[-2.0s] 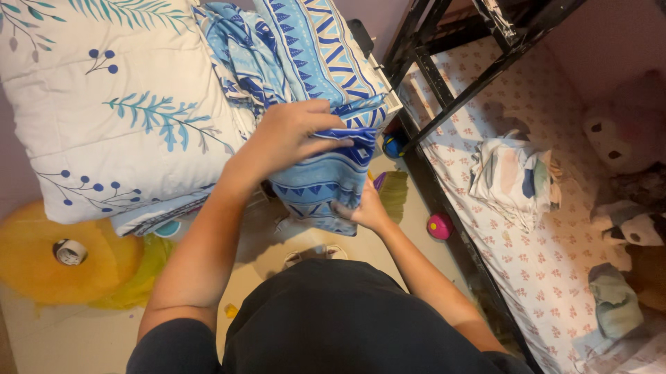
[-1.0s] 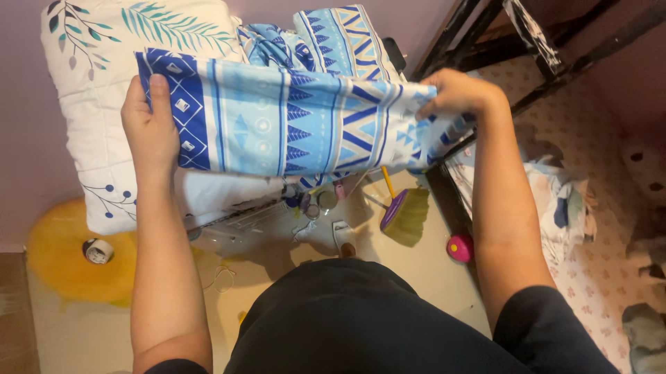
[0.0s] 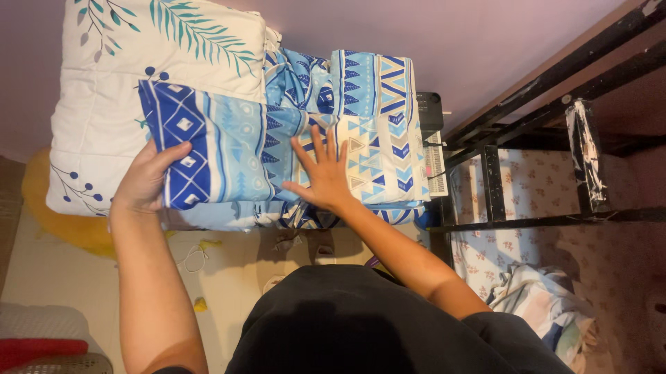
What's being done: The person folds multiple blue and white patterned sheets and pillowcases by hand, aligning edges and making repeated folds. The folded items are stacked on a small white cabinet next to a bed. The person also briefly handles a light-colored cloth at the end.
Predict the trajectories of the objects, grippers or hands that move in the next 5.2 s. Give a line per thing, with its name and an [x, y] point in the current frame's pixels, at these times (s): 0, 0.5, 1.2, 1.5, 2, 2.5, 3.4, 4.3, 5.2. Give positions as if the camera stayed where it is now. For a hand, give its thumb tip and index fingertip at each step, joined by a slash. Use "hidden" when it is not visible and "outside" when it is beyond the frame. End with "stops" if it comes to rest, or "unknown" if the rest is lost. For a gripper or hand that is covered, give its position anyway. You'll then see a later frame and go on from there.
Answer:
blue patterned pillowcase: [286, 154] [335, 143] [349, 160] [358, 157] [377, 147] [382, 144] [370, 162] stops
blue patterned pillowcase: [297, 81] [297, 81] [297, 81] [297, 81] [297, 81] [296, 126] [190, 255] [257, 359] [362, 327]
left hand: [189, 146]/[191, 120] [365, 159]/[351, 119] [317, 162]/[291, 136] [319, 170]/[298, 158] [327, 177]/[321, 167] [296, 138]/[287, 132] [18, 283]/[37, 264] outside [275, 284]/[269, 274]
right hand: [285, 183]/[296, 139] [393, 130]/[368, 122] [379, 160]/[398, 150] [399, 155]/[401, 137] [388, 90]/[389, 55] [342, 149]/[353, 119] [290, 237]/[281, 229] [310, 306]/[316, 291] outside

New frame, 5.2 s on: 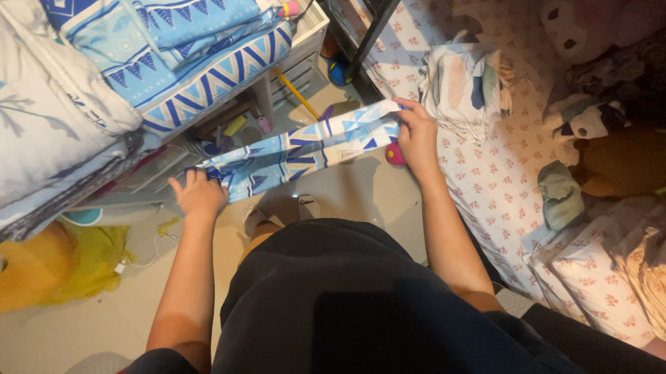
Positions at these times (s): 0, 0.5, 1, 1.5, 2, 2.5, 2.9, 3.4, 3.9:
blue patterned pillowcase: [302, 151] [369, 139] [328, 155] [299, 160] [262, 197] [303, 166] [311, 145] [273, 163] [263, 148]
left hand: [223, 185]/[214, 182] [256, 179]/[258, 170] [189, 177]/[181, 171] [151, 177]/[125, 170] [320, 150]/[321, 133] [226, 199]/[227, 176] [157, 225]/[152, 213] [48, 247]/[54, 247] [253, 137]/[247, 147]
right hand: [408, 126]/[395, 113] [480, 108]/[469, 97] [462, 102]/[451, 104] [442, 93]/[460, 90] [327, 157]/[317, 132] [404, 46]/[400, 46] [488, 7]/[481, 10] [504, 7]/[492, 21] [335, 92]/[339, 86]

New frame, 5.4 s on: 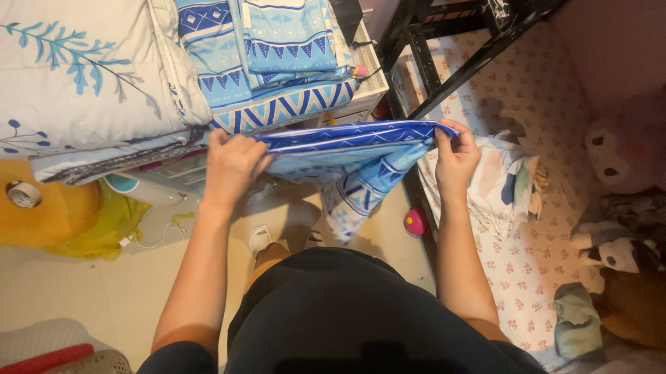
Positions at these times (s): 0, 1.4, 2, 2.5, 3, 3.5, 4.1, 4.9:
blue patterned pillowcase: [349, 161] [341, 176] [328, 159] [352, 143] [350, 169] [347, 142] [334, 177] [358, 178]
left hand: [271, 158]/[264, 152] [233, 163]/[226, 154] [266, 121]/[260, 121] [325, 141]/[324, 153] [249, 131]/[261, 136] [343, 166]/[342, 172] [353, 175]/[348, 165] [356, 212]/[356, 196]
right hand: [437, 129]/[441, 122] [454, 144]/[448, 144] [406, 114]/[400, 119] [405, 130]/[401, 132] [444, 111]/[432, 116] [376, 151]/[378, 152] [351, 176]/[358, 151] [378, 159]/[379, 152]

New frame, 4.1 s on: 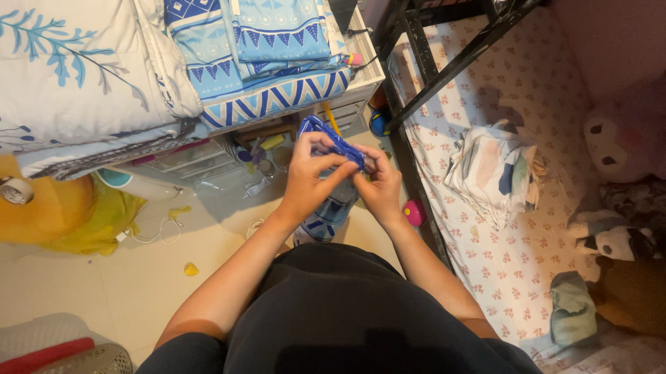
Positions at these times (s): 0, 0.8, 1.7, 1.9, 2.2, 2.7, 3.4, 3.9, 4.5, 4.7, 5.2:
blue patterned pillowcase: [331, 171] [356, 172] [306, 168] [294, 166] [273, 158] [191, 141] [139, 51] outside [196, 9] stops
left hand: [351, 169]/[345, 159] [354, 207]/[354, 190] [290, 158]/[302, 140] [293, 162]/[299, 134] [259, 135]/[270, 123] [175, 98]/[185, 86] outside [36, 37]/[51, 26] [86, 11]/[58, 21] [79, 18]/[78, 34] outside
right hand: [349, 170]/[355, 145] [377, 153]/[377, 145] [348, 147]/[346, 137] [315, 156]/[324, 141] [288, 168]/[304, 150] [228, 188]/[229, 151] [267, 121]/[264, 108] [303, 34]/[295, 19] [224, 28]/outside [239, 16]/outside [199, 45]/[192, 9]

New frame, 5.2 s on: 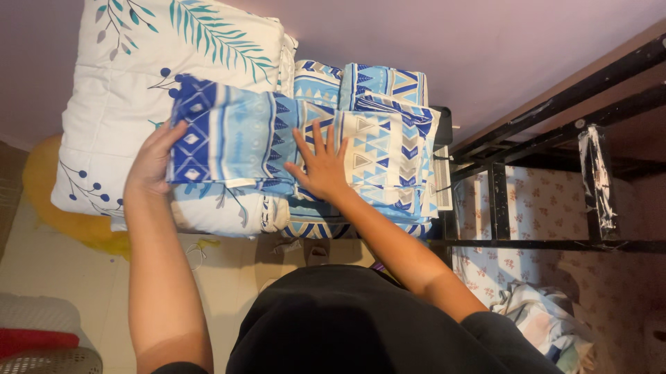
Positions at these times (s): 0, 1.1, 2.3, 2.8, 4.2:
blue patterned pillowcase: [395, 106] [395, 106] [395, 106] [385, 209] hidden
blue patterned pillowcase: [302, 145] [364, 161] [395, 146] [394, 145] [185, 96]
folded blue patterned sheet: [383, 82] [383, 82] [383, 82] [379, 80] outside
blue patterned comforter: [328, 216] [328, 216] [328, 216] [328, 216] [354, 150]
left hand: [189, 123]/[198, 109] [334, 141]/[325, 135] [353, 173]/[331, 152] [371, 162]/[367, 157] [160, 130]/[163, 123]
right hand: [290, 166]/[298, 131] [400, 171]/[410, 149] [413, 176]/[417, 171] [420, 168]/[414, 171] [321, 97]/[340, 60]

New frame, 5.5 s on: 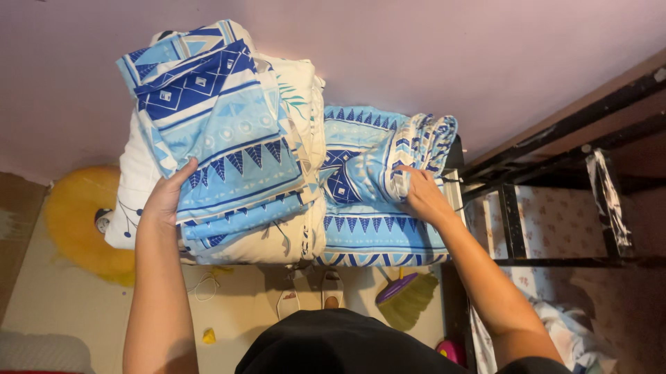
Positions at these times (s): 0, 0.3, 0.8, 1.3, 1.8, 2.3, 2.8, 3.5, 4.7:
blue patterned pillowcase: [221, 130] [223, 124] [390, 112] [386, 174] [397, 169] hidden hidden hidden hidden
folded blue patterned sheet: [179, 50] [172, 53] [374, 182] [386, 127] [398, 151] hidden hidden hidden hidden
blue patterned comforter: [385, 187] [385, 203] [456, 310] [489, 336] [452, 237] [388, 178] [376, 165] [361, 170] [361, 170]
left hand: [194, 164]/[200, 159] [204, 164]/[204, 146] [346, 113]/[350, 105] [354, 192]/[345, 170] [388, 252]/[382, 199] [334, 133]/[316, 128] [383, 143]/[371, 114] [360, 140]/[342, 117] [364, 252]/[368, 216]
right hand: [398, 207]/[399, 174] [401, 199]/[421, 167] [494, 345]/[487, 329] outside [469, 219]/[479, 202] [393, 128]/[409, 92] [401, 162]/[431, 140] [401, 147]/[410, 128] [415, 261]/[424, 254]

